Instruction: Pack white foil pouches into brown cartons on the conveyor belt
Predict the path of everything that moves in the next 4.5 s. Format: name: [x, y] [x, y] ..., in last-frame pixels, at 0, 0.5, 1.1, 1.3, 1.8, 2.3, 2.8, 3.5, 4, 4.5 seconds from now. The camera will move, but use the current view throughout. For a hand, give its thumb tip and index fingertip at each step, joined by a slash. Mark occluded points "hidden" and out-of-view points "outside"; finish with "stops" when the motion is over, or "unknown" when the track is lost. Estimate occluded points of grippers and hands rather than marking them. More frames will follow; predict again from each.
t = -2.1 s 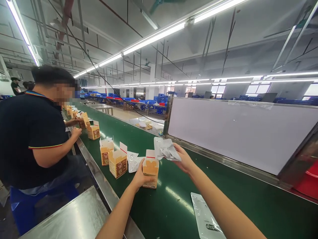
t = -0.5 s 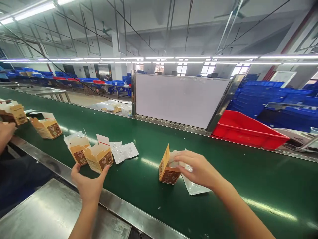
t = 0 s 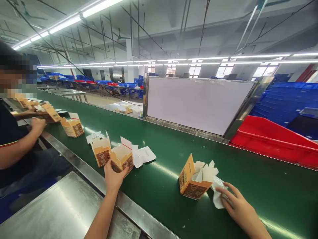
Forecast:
brown carton: [122, 158] [144, 186] [148, 189] [151, 197] [171, 197] [234, 213] [259, 221] [259, 221] [259, 221] hidden
brown carton: [102, 151] [102, 151] [102, 151] [102, 151] [102, 151] [133, 169] [140, 183] [155, 195] [216, 197] [256, 214]
brown carton: [73, 126] [73, 126] [73, 126] [73, 126] [73, 126] [73, 126] [73, 126] [73, 126] [73, 126] [107, 146]
white foil pouch: [219, 193] [190, 197] [153, 193] [161, 193] [177, 194] hidden hidden hidden hidden hidden
white foil pouch: [145, 155] [145, 155] [145, 155] [145, 155] [145, 155] [145, 155] [186, 170] hidden hidden hidden
white foil pouch: hidden [128, 155] [128, 155] [128, 155] [128, 155] [128, 155] [128, 155] [128, 155] [128, 155] [136, 164]
left hand: [125, 166]/[111, 159] [143, 195]/[132, 176] [148, 201]/[138, 181] [152, 205]/[146, 184] [172, 220]/[159, 190] [138, 180]/[121, 159] [139, 193]/[130, 175] [152, 201]/[149, 183] [165, 207]/[154, 182] [117, 154]/[91, 151]
right hand: [223, 196]/[216, 190] [199, 205]/[191, 192] [170, 192]/[159, 199] [159, 202]/[148, 201] [180, 213]/[173, 218] [225, 213]/[220, 199] [191, 176]/[190, 165] [161, 201]/[152, 193] [211, 209]/[210, 212] unknown

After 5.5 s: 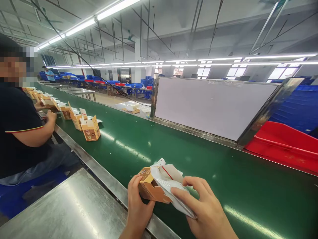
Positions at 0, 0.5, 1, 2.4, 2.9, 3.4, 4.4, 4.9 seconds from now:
brown carton: [152, 187] [161, 190] [191, 198] outside hidden hidden hidden hidden
brown carton: [90, 129] [90, 129] [90, 129] [90, 129] [90, 129] [115, 149] [152, 182] hidden
white foil pouch: [123, 148] [123, 148] [123, 148] [219, 196] [176, 191] hidden hidden hidden
left hand: [150, 192]/[142, 177] [155, 197]/[150, 181] [164, 209]/[157, 184] unknown
right hand: [191, 200]/[173, 191] [178, 204]/[164, 200] [199, 200]/[194, 211] [211, 204]/[210, 189] [189, 199]/[180, 189] unknown

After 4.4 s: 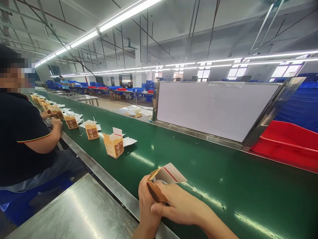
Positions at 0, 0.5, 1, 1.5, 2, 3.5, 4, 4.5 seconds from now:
brown carton: [114, 145] [114, 145] [122, 149] [122, 166] [132, 169] hidden hidden hidden
white foil pouch: [129, 141] [129, 141] [129, 141] [143, 152] [163, 137] hidden hidden hidden
white foil pouch: hidden hidden hidden [124, 142] [124, 142] [124, 142] [124, 142] [158, 163]
left hand: [160, 192]/[149, 178] [149, 181]/[148, 181] [128, 155]/[108, 150] [130, 174]/[118, 170] [142, 179]/[132, 169] [148, 181]/[153, 187] [119, 164]/[107, 160] unknown

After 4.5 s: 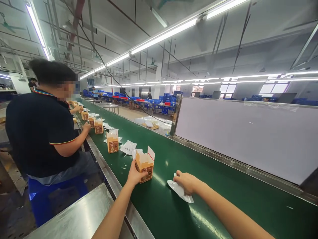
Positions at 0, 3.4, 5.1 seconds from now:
brown carton: [113, 142] hidden [175, 238]
white foil pouch: [128, 147] [178, 191] hidden
right hand: [189, 191]/[176, 184] [182, 192]/[173, 184] [184, 225]/[178, 227]

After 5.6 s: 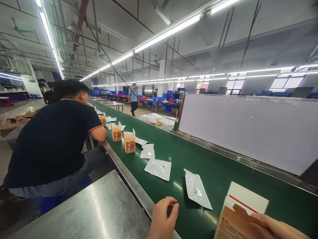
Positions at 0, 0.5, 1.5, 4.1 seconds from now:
brown carton: [223, 216] outside hidden hidden
brown carton: [130, 142] [130, 142] [159, 160] outside
brown carton: [116, 133] [116, 133] [116, 133] [143, 152]
white foil pouch: [197, 189] [197, 189] [209, 175] hidden
left hand: [175, 203]/[178, 203] [143, 170]/[137, 164] [157, 169]/[147, 155] [145, 159]/[127, 146]

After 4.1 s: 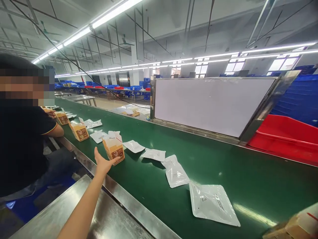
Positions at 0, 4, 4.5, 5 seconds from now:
white foil pouch: [213, 202] outside hidden hidden
white foil pouch: [175, 171] [114, 183] outside hidden
left hand: [119, 156]/[96, 148] outside unknown

